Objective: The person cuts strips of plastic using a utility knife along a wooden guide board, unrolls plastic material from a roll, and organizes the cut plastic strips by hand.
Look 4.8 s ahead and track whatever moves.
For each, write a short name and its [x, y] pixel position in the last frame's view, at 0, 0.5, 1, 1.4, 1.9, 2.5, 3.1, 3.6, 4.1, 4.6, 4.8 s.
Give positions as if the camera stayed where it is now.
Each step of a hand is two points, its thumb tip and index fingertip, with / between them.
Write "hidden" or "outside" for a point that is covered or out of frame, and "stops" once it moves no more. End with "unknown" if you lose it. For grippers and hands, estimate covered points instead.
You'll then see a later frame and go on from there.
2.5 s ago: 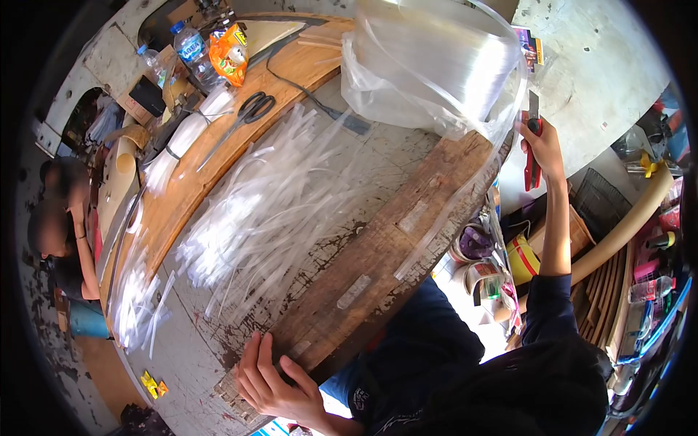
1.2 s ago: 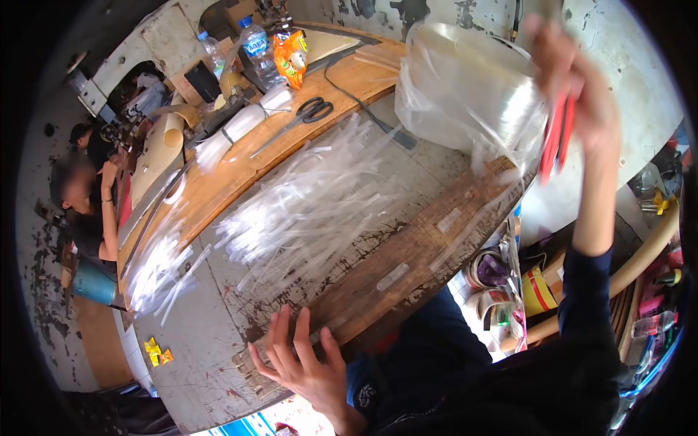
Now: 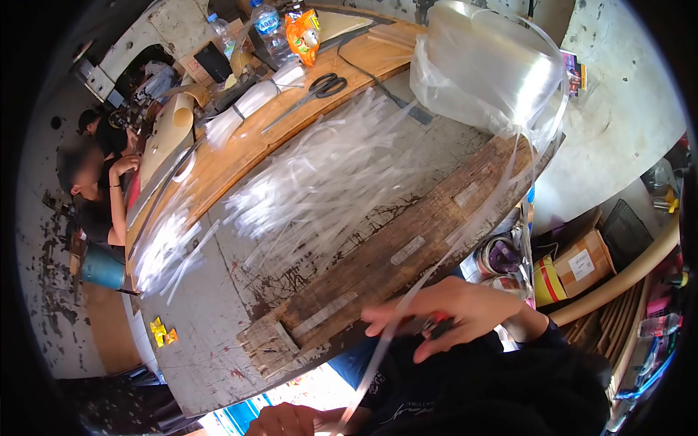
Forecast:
red and black utility knife: [428, 325] [554, 246] [446, 325] [539, 167] [438, 245] [347, 322] [332, 319] [313, 293] [315, 300] stops
long clear plastic strip of the roll: [409, 300] [467, 314] [449, 297] [424, 309] [396, 291] [327, 356] [324, 348] [302, 327] [306, 328] stops
left hand: [222, 418]/[258, 431] [348, 401]/[387, 373] [405, 355]/[415, 328] [271, 394]/[338, 372] [388, 322]/[386, 296] [342, 371]/[315, 357] [345, 353]/[314, 363] [287, 359]/[281, 364] [300, 350]/[293, 353] [329, 357]/[316, 346] [335, 344]/[308, 337]
right hand: [417, 355]/[373, 312] [574, 204]/[569, 208] [431, 357]/[409, 323] [511, 194]/[510, 186] [423, 274]/[385, 233] [341, 353]/[342, 341] [327, 342]/[333, 326] [308, 322]/[321, 307] stops

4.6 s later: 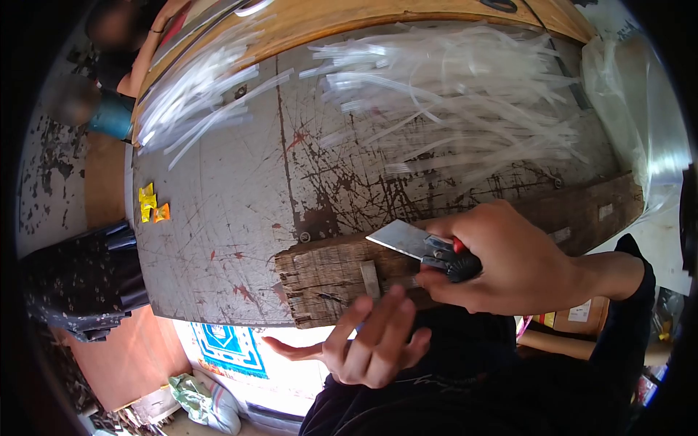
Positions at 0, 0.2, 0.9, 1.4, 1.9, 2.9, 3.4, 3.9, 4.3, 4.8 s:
red and black utility knife: [436, 252] [438, 251] [639, 202] [632, 192] [625, 194] [549, 311] [589, 280] [617, 260] [634, 225] [659, 227]
long clear plastic strip of the roll: [404, 283] [411, 284] [539, 252] [561, 237] [574, 230] [549, 242] [557, 239] [566, 236] [556, 238] [598, 215]
left hand: [427, 338]/[415, 319] [427, 314]/[398, 295] [414, 293]/[443, 272] [429, 296]/[444, 270] [434, 283]/[484, 267] [419, 288]/[453, 265] [414, 289]/[497, 266] [417, 286]/[477, 263] [485, 302]/[499, 266] [583, 258]/[587, 224]
right hand: [427, 281]/[438, 256] [433, 282]/[451, 264] [618, 224]/[625, 219] [614, 211]/[622, 208] [612, 212]/[623, 206] [528, 319]/[544, 241] [582, 290]/[600, 223] [609, 262]/[617, 208] [621, 224]/[624, 216] [628, 215]/[632, 200]

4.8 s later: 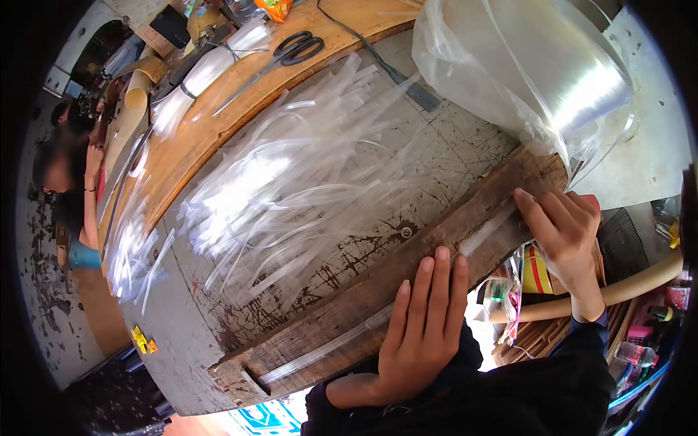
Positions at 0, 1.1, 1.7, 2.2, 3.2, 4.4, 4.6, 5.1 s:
red and black utility knife: [587, 204] [533, 271] [485, 294] [479, 300] [513, 288] [433, 229] [479, 208] [513, 230]
long clear plastic strip of the roll: [474, 240] [479, 236] [479, 238] [478, 238] [508, 222] [508, 222] [508, 222] [486, 242]
cut clear plastic strip: hidden hidden hidden hidden [347, 328] [337, 247] [279, 230] [279, 230]
left hand: [465, 298]/[454, 263] [478, 288]/[454, 253] [463, 294]/[447, 264] [459, 293]/[448, 267] [450, 314]/[448, 295] [265, 360]/[257, 343] [202, 332]/[174, 303] [324, 359]/[295, 318]
right hand: [530, 211]/[524, 196] [531, 292]/[540, 258] [470, 320]/[494, 298] [470, 318]/[493, 305] [473, 305]/[493, 269] [420, 234]/[414, 218] [457, 229]/[460, 193] [514, 248]/[516, 227]

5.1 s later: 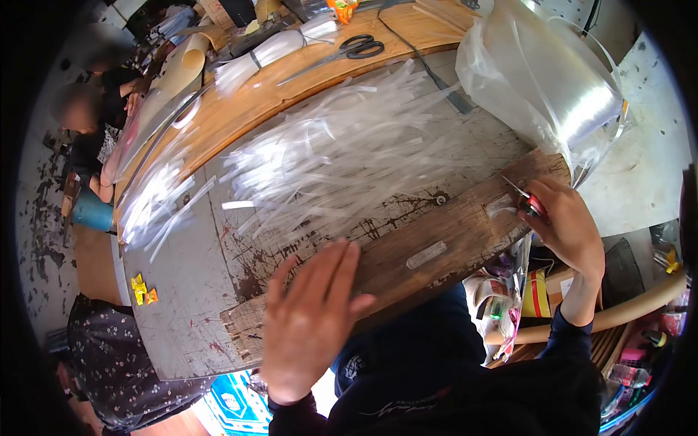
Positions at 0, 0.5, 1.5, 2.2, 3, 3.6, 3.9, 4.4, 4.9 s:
red and black utility knife: [528, 201] [417, 273] [304, 301] [442, 242] [525, 178] [524, 181] [513, 232] [409, 338] [532, 251]
long clear plastic strip of the roll: [506, 210] [389, 303] [296, 323] [359, 295] [431, 256] [425, 260] [422, 272] [419, 268] [436, 253]
left hand: [361, 300]/[346, 247] [289, 318]/[276, 310] [284, 338]/[281, 333] [315, 340]/[299, 319] [305, 331]/[309, 320] [304, 337]/[308, 324] [311, 335]/[304, 318] [312, 336]/[305, 321] [305, 324]/[298, 310]
right hand: [528, 217]/[530, 197] [409, 298]/[418, 277] [305, 323]/[322, 304] [423, 277]/[436, 260] [510, 204]/[527, 197] [515, 205]/[533, 188] [517, 225]/[512, 196] [412, 340]/[380, 284] [529, 264]/[508, 204]

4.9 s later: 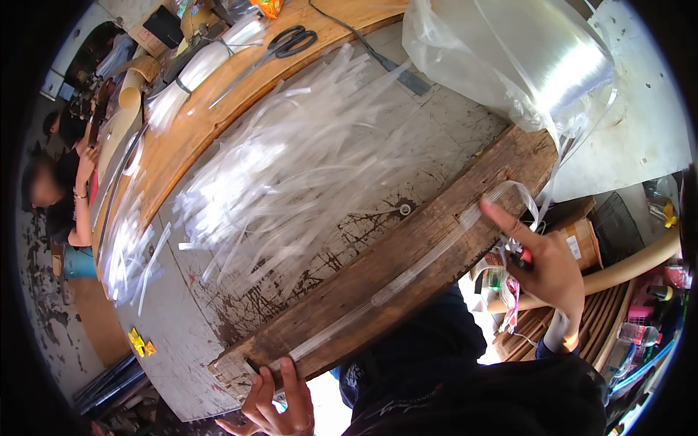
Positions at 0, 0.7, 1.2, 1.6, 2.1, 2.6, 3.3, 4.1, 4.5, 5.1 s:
red and black utility knife: [519, 254] [477, 296] [519, 258] [490, 260] [489, 262] [486, 268] [481, 253] [521, 234] stops
long clear plastic strip of the roll: [404, 279] [400, 277] [449, 241] [474, 212] [473, 215] [485, 212] [501, 210] [479, 220] stops
cut clear plastic strip: hidden hidden hidden hidden hidden hidden hidden [329, 323] [224, 332] [286, 242]
left hand: [284, 367]/[271, 359] [300, 372]/[278, 356] [450, 323]/[421, 291] [456, 267]/[455, 235] [454, 259]/[456, 235] [450, 253]/[453, 241] [453, 258]/[449, 246] [415, 304]/[427, 286] [150, 352]/[116, 340] [382, 194]/[400, 139]
right hand: [517, 264]/[486, 204] [471, 307]/[435, 260] [502, 274]/[519, 245] [477, 287]/[498, 261] [472, 289]/[499, 265] [468, 288]/[497, 265] [467, 272]/[494, 253] [491, 230]/[502, 219] [495, 236]/[498, 223] [494, 228]/[495, 222]

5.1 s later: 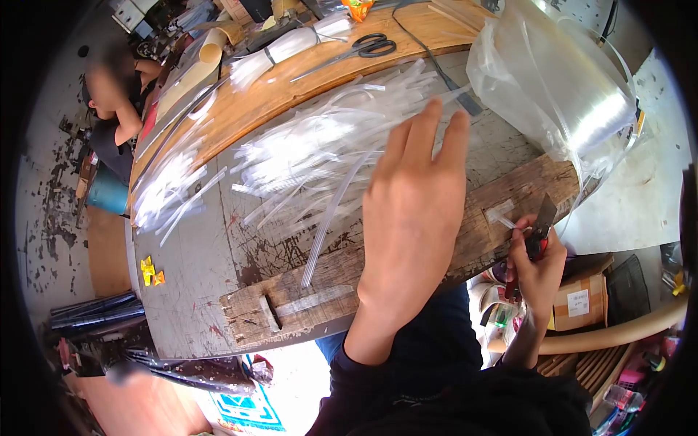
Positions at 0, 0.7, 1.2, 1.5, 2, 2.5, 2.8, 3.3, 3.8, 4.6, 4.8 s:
red and black utility knife: [534, 242] [409, 310] [380, 276] [374, 284] [377, 291] [383, 329] [387, 327] [476, 293] [476, 282] [525, 266] [633, 203]
long clear plastic strip of the roll: [506, 222] [447, 239] [327, 294] [323, 295] [325, 295] [481, 252] [492, 245] [426, 300] [414, 298] [445, 298] [483, 278]
left hand: [435, 162]/[455, 126] [266, 316]/[267, 304] [261, 318]/[264, 305] [260, 320]/[263, 308] [261, 319]/[261, 307] [365, 332]/[353, 325] [369, 322]/[360, 331] [375, 331]/[360, 330] [371, 331]/[357, 332] [380, 342]/[363, 346] [389, 350]/[372, 355]
right hand: [514, 233]/[516, 228] [412, 300]/[402, 289] [379, 292]/[370, 271] [375, 293]/[368, 273] [377, 290]/[374, 275] [401, 332]/[390, 315] [395, 334]/[387, 314] [453, 300]/[451, 279] [451, 286]/[450, 266] [499, 264]/[504, 242] [644, 167]/[642, 161]

